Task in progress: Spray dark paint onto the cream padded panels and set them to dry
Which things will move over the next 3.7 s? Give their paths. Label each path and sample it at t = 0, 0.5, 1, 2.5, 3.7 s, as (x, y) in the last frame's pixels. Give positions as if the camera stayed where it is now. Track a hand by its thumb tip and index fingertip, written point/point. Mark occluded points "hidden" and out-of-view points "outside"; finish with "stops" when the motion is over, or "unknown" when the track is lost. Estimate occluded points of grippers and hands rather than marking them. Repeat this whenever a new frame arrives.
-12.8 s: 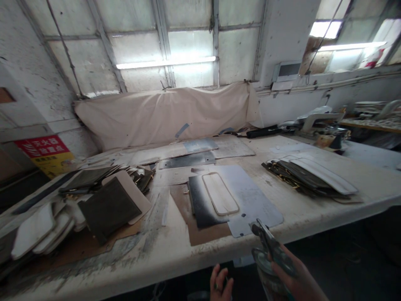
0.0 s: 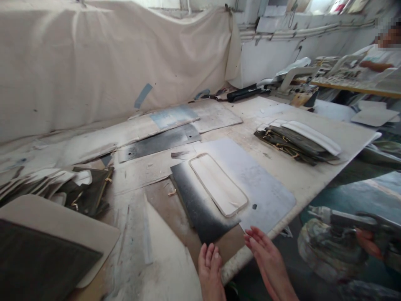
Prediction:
left hand: (214, 254)/(206, 247) (224, 238)/(217, 231) (224, 232)/(231, 232) (223, 239)/(227, 240) (221, 231)/(226, 231)
right hand: (252, 237)/(252, 229) (250, 235)/(246, 226) (248, 241)/(247, 231) (252, 250)/(249, 231) (238, 234)/(239, 219)

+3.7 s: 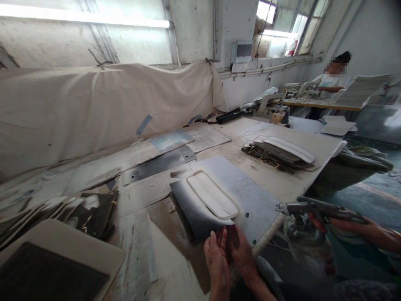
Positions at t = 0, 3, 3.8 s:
cream padded panel on dark backing: (204, 201) (196, 227) (196, 227)
right hand: (230, 237)/(231, 225) (351, 248)/(337, 254) (346, 219)/(332, 221)

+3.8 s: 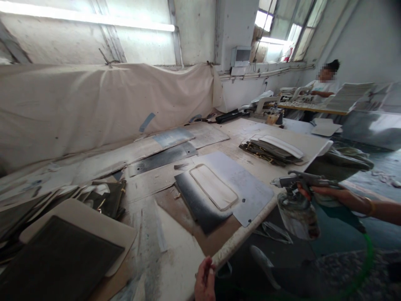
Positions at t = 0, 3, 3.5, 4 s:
left hand: (211, 268)/(208, 261) (209, 243)/(207, 241) unknown

